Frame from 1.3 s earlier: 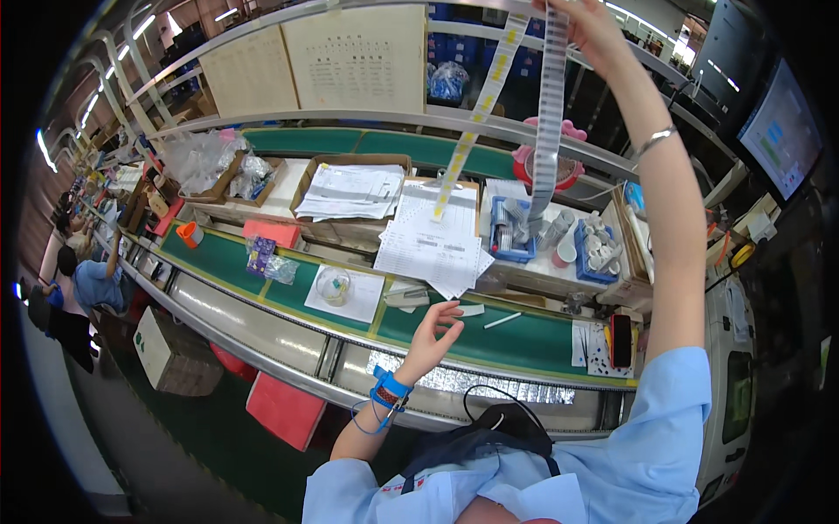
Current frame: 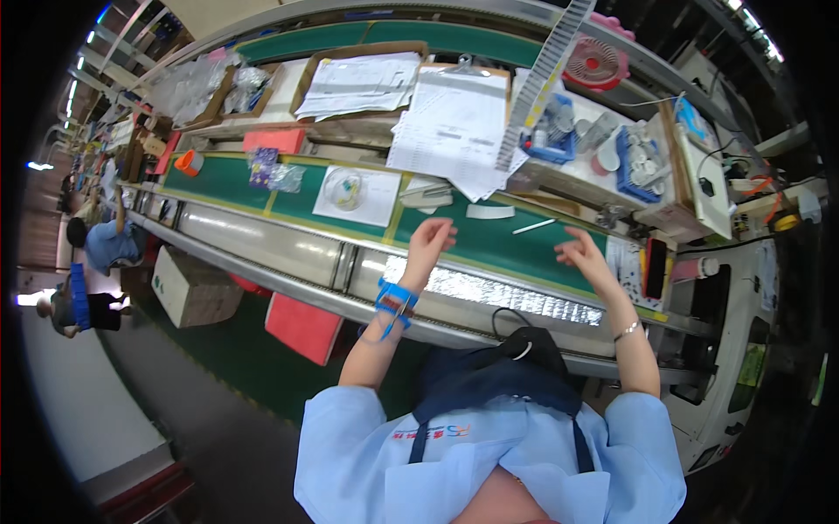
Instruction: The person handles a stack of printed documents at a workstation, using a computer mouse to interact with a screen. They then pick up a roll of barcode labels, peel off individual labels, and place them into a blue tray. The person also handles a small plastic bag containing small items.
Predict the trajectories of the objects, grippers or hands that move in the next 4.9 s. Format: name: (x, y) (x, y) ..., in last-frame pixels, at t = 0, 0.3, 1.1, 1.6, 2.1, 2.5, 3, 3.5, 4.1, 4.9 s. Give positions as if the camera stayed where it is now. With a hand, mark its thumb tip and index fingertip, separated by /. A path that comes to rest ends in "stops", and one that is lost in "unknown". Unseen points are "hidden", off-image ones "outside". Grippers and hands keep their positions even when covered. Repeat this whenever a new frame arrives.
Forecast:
printed sheet with barcodes: (446, 147) (442, 148) (406, 149) (444, 129) stops
short barcode label strip: (490, 211) (490, 211) (490, 211) (484, 215) (499, 254) (528, 265) (599, 301) (630, 327) (632, 335) (627, 329)
left hand: (445, 225)/(448, 222) (409, 165)/(401, 170) (355, 183)/(347, 182) (387, 181)/(384, 179) (487, 257)/(488, 249) (521, 258)/(519, 244) (592, 289)/(592, 265) (624, 316)/(625, 291) (626, 324)/(630, 298) (623, 326)/(626, 296)
right hand: (566, 245)/(565, 228) (548, 285)/(547, 270) (506, 231)/(506, 218) (505, 224)/(500, 212) (511, 270)/(506, 278) (538, 299)/(531, 303) (599, 341)/(585, 336) (631, 352)/(613, 355) (627, 354)/(617, 356) (621, 350)/(611, 350)

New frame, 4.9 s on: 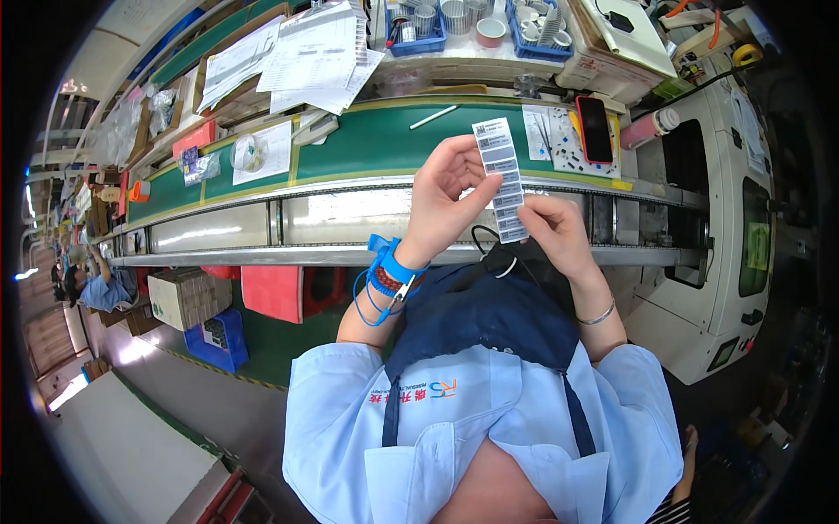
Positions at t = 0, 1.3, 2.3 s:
short barcode label strip: (502, 179) (505, 156) (525, 150)
left hand: (500, 179)/(489, 140) (506, 152)/(498, 144) (525, 145)/(518, 135)
right hand: (519, 213)/(511, 218) (549, 153)/(556, 153) (542, 161)/(542, 153)

